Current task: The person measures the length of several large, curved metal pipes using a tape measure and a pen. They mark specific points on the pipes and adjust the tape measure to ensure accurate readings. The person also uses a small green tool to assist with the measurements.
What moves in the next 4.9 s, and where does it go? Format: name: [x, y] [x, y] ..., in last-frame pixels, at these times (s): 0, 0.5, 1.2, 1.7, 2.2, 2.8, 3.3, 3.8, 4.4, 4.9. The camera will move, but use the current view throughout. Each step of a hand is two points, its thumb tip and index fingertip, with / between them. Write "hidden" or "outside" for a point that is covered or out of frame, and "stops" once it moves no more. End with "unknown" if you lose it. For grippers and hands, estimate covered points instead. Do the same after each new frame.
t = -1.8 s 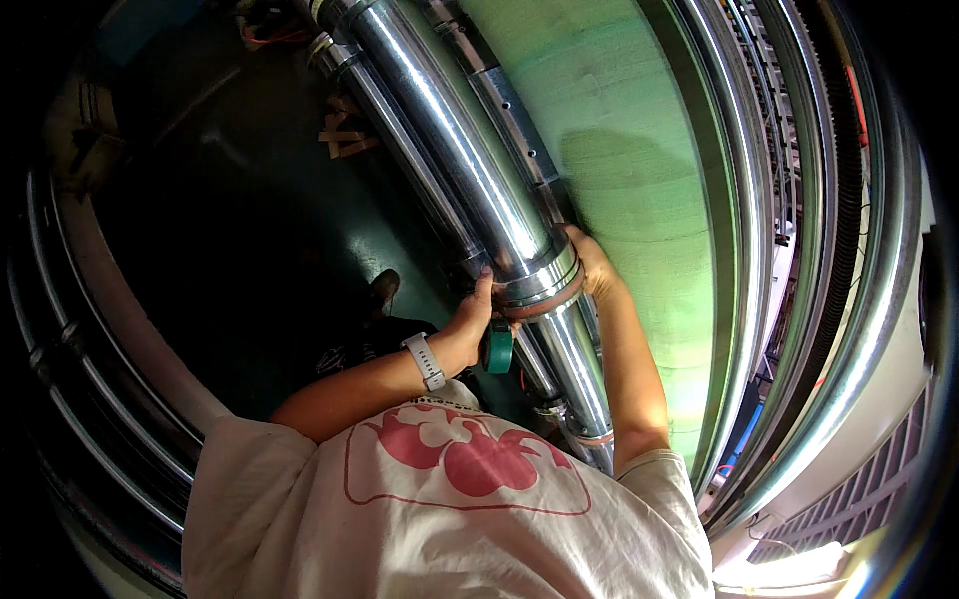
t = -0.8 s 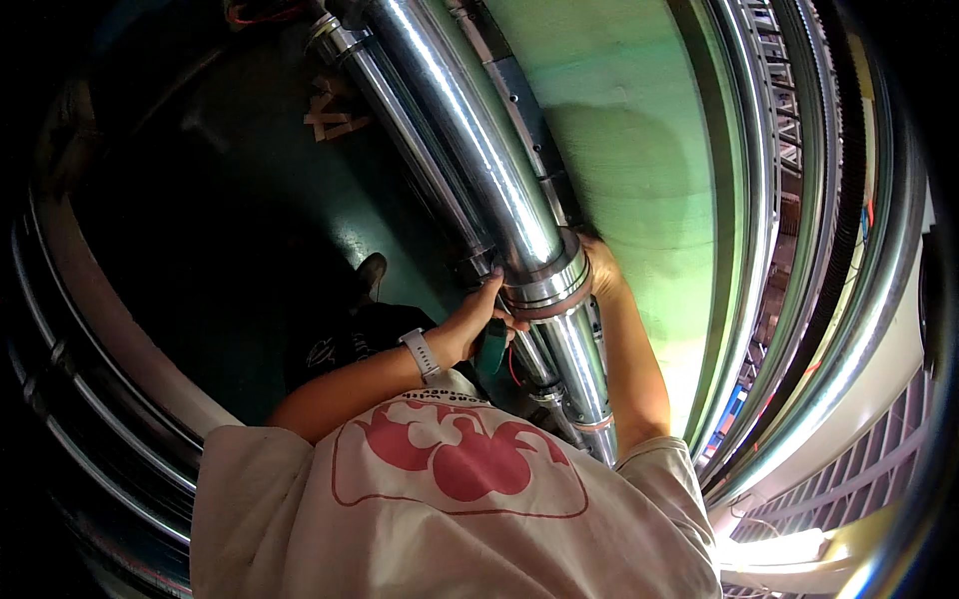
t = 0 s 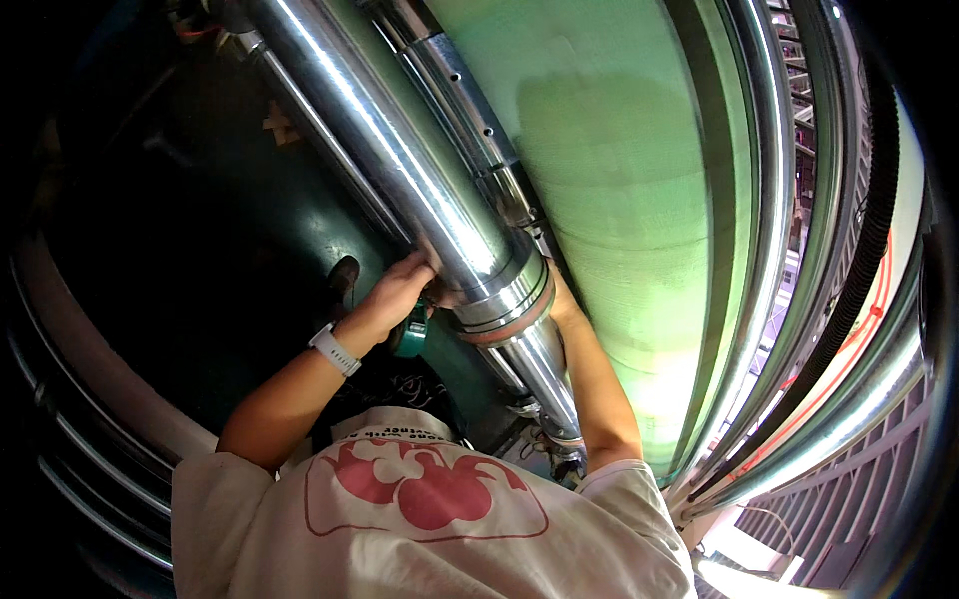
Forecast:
green tape measure: [411, 332] [408, 335] hidden hidden hidden hidden hidden [443, 397] [405, 370] [341, 384]
metal hex key: hidden hidden hidden [514, 243] [532, 245] hidden hidden [548, 236] [538, 358] [483, 378]
left hand: [438, 253]/[450, 261] [429, 265]/[438, 271] [445, 268]/[446, 266] [484, 207]/[484, 200] [499, 217]/[496, 215] [499, 224]/[490, 218] [445, 334]/[432, 316] [490, 337]/[450, 321] [446, 318]/[433, 326] [412, 361]/[390, 357]
right hand: [524, 260]/[513, 252] [519, 272]/[513, 260] [523, 271]/[510, 269] [531, 276]/[523, 254] [537, 273]/[529, 246] [518, 272]/[509, 250] [510, 258]/[499, 245] [544, 258]/[532, 252] [553, 362]/[548, 349] [473, 363]/[465, 374]

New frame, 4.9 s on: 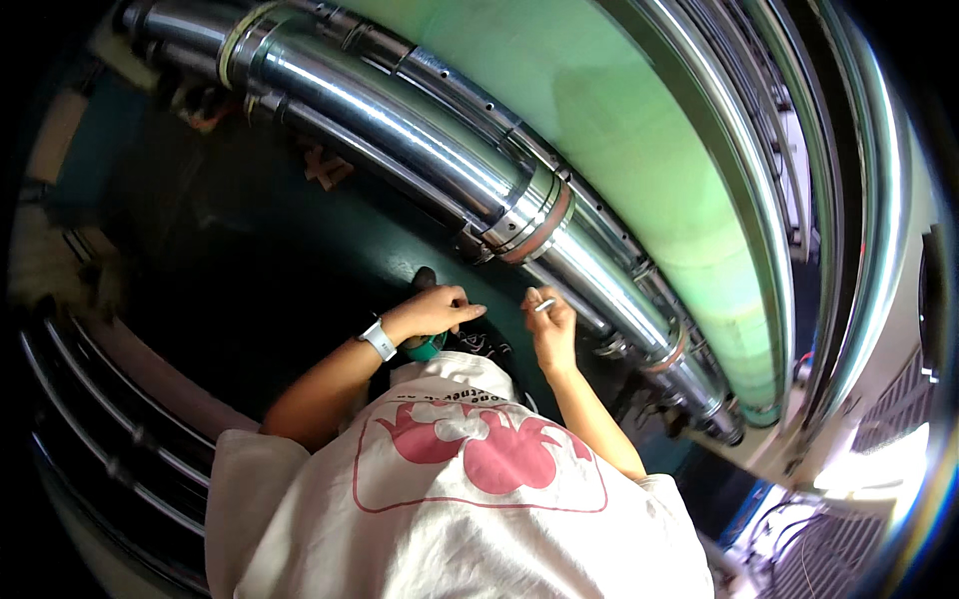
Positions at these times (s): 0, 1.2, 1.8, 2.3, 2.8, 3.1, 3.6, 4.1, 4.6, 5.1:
green tape measure: [424, 347] [387, 244] [404, 236] [395, 236] [396, 240] [395, 240] [393, 237] [396, 236] [393, 231] [393, 229]
metal hex key: [544, 304] [615, 351] [542, 337] [428, 272] [429, 259] stops
left hand: [481, 310]/[463, 315] [429, 237]/[420, 239] [436, 212]/[436, 206] [434, 217]/[430, 212] [436, 222]/[428, 216] [435, 221]/[431, 213] [435, 219]/[429, 210] [436, 221]/[428, 215] [435, 217]/[428, 210] [434, 214]/[427, 207]
right hand: [531, 292]/[528, 305] [611, 346]/[606, 349] [552, 325]/[539, 332] [471, 254]/[446, 240] [472, 256]/[455, 242] [472, 257]/[451, 243] [477, 258]/[458, 241] [481, 259]/[467, 246] stops

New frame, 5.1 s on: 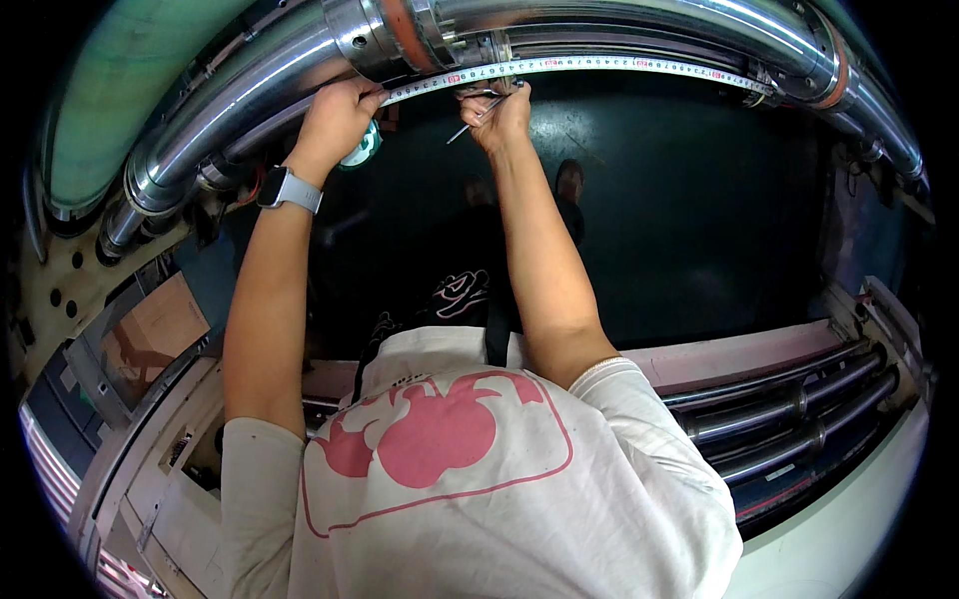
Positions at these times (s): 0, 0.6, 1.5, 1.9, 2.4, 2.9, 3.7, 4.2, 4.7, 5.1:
metal hex key: [470, 124] [475, 120] [476, 116] [476, 117] [625, 98] [777, 92] [768, 91] [737, 128] [719, 135] [709, 144]
right hand: [523, 79]/[483, 84] [519, 76]/[482, 82] [526, 70]/[486, 76] [522, 71]/[480, 79] [646, 85]/[624, 86] [757, 77]/[755, 86] [747, 82]/[748, 84] [726, 121]/[723, 118] [708, 131]/[704, 130] [699, 142]/[693, 144]

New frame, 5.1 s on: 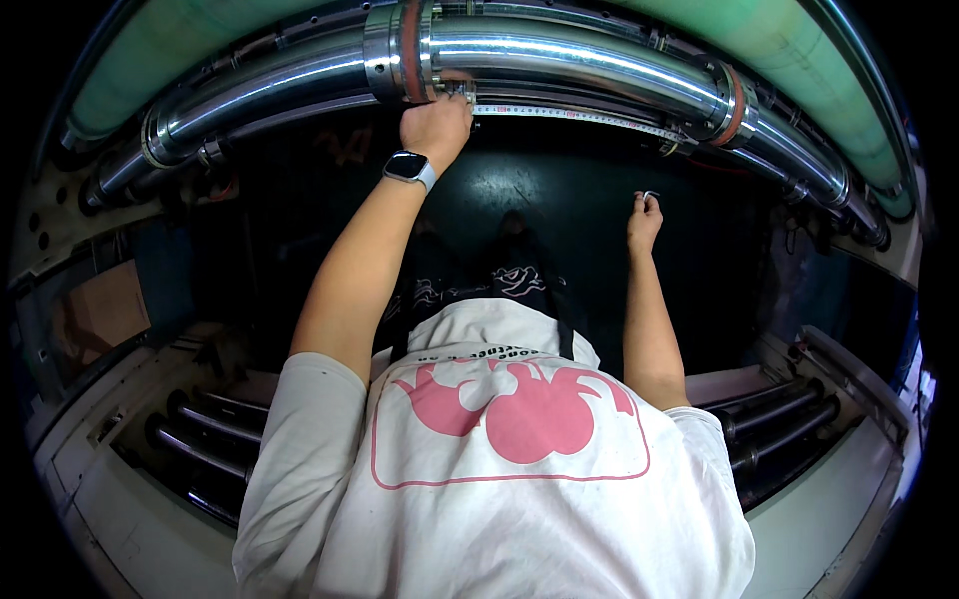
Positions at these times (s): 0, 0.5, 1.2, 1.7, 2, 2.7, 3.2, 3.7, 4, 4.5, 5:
metal hex key: [649, 196] [526, 158] [469, 134] [477, 126] [476, 126] [476, 126] [476, 126] [469, 154] [465, 170] [461, 132] [467, 132]
left hand: [469, 106]/[458, 109] [472, 107]/[461, 110] [471, 106]/[458, 107] [474, 106]/[459, 108] [472, 105]/[459, 107] [473, 106]/[459, 107] [473, 106]/[460, 106] [485, 171]/[449, 171] [399, 196]/[380, 212] [319, 294]/[314, 308] [318, 227]/[311, 243]
right hand: [641, 194]/[636, 196] [517, 149]/[503, 161] [484, 113]/[451, 117] [487, 114]/[453, 113] [486, 114]/[454, 113] [486, 114]/[454, 117] [485, 113]/[454, 117] [480, 247]/[487, 246] [474, 177]/[474, 173] [467, 139]/[486, 133] [470, 137]/[499, 131]

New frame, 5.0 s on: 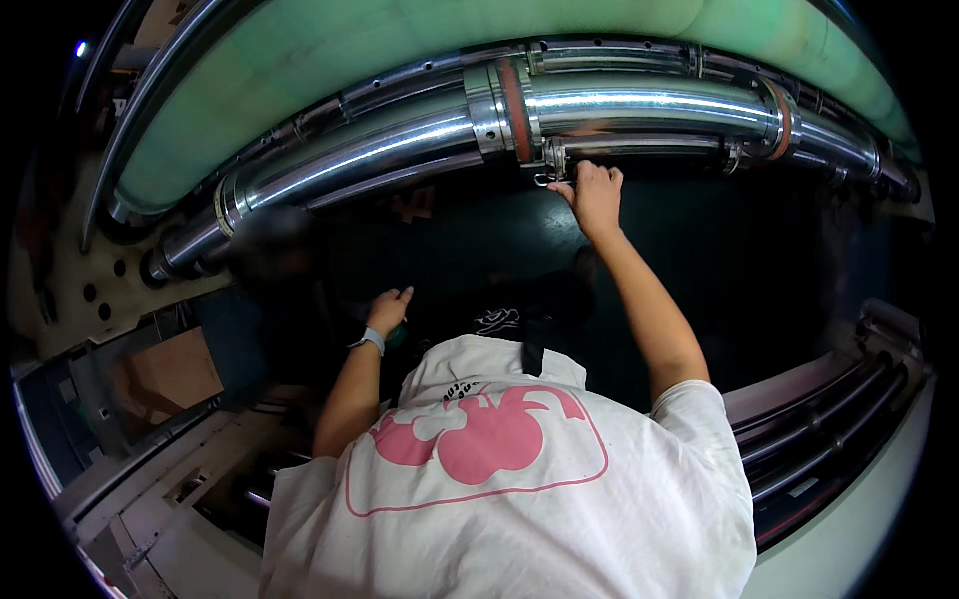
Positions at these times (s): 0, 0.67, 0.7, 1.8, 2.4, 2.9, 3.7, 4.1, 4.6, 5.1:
metal hex key: [548, 181] [540, 192] [539, 192] [511, 62] [514, 50] [515, 50] [544, 45] [559, 150] [561, 150] [558, 167]
left hand: [411, 289]/[404, 304] [413, 275]/[404, 288] [420, 262]/[411, 274] [531, 162]/[508, 75] [534, 155]/[514, 71] [536, 154]/[515, 65] [530, 159]/[512, 65] [527, 168]/[513, 64] [544, 164]/[508, 71] [542, 167]/[510, 71]
right hand: [552, 185]/[578, 176] [533, 196]/[537, 204] [534, 196]/[538, 203] [528, 68]/[531, 62] [532, 60]/[543, 65] [532, 60]/[543, 66] [560, 61]/[569, 58] [582, 150]/[594, 143] [574, 149]/[596, 146] [559, 172]/[583, 184]

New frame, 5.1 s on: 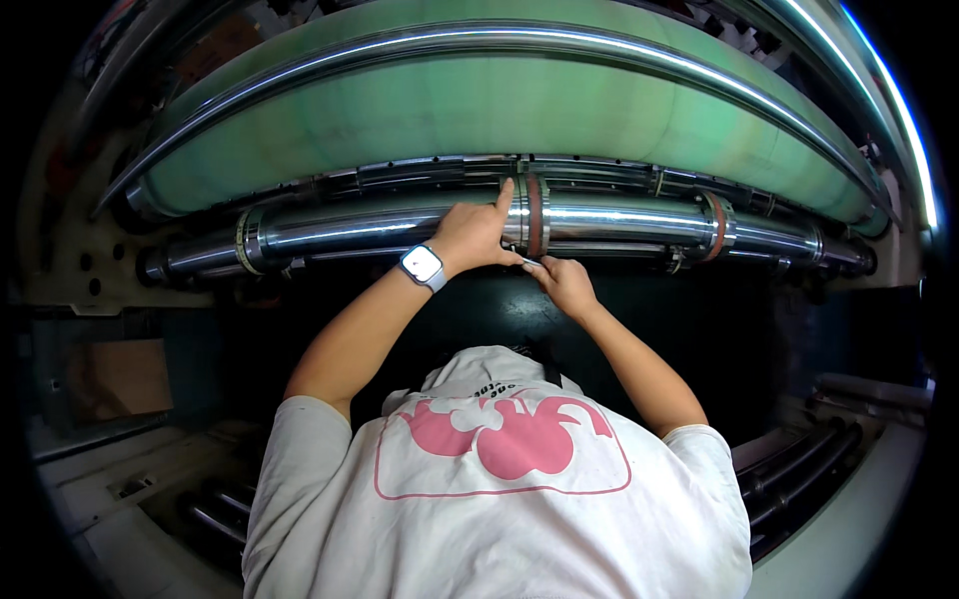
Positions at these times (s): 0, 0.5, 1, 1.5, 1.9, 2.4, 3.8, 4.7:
green tape measure: hidden hidden hidden [329, 362] [258, 379] [251, 374] [282, 328] [275, 356]
metal hex key: [529, 262] [533, 264] [537, 263] [371, 301] [324, 309] [329, 288] [316, 281] hidden
left hand: [517, 261]/[507, 182] [521, 260]/[514, 180] [436, 328]/[425, 292] [342, 331]/[333, 324] [274, 350]/[272, 349] [269, 352]/[266, 347] [295, 296]/[295, 269] [303, 325]/[302, 297]
right hand: [529, 267]/[546, 278] [531, 266]/[541, 277] [545, 276]/[547, 276] [388, 311]/[389, 307] [330, 299]/[329, 299] [334, 286]/[326, 287] [315, 279]/[315, 282] [280, 337]/[283, 333]

